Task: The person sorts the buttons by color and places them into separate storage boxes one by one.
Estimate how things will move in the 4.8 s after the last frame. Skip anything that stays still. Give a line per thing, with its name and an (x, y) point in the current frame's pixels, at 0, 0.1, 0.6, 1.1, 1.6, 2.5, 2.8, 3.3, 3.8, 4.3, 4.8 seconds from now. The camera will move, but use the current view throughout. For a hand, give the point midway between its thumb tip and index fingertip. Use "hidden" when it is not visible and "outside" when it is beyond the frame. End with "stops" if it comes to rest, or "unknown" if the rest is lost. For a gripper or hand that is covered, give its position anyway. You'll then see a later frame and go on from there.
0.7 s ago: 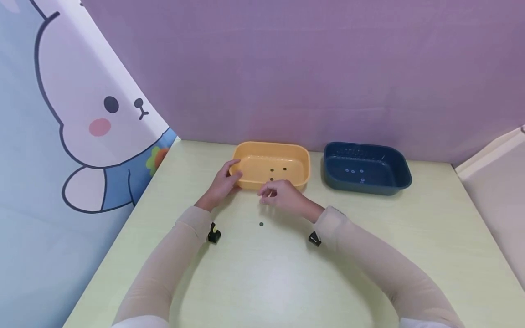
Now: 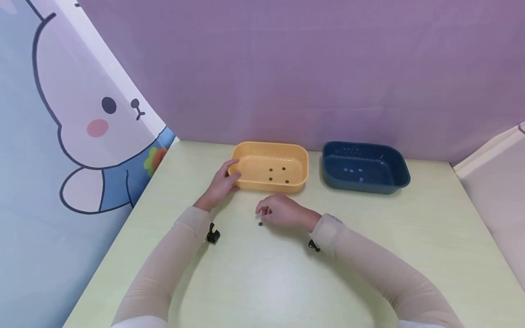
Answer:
small black button: (261, 224) (261, 224) hidden hidden hidden (259, 196) (264, 189) (269, 178) hidden hidden hidden
right hand: (257, 217) (257, 219) (257, 225) (258, 225) (258, 225) (256, 199) (261, 191) (267, 181) (274, 174) (279, 169) (281, 167)

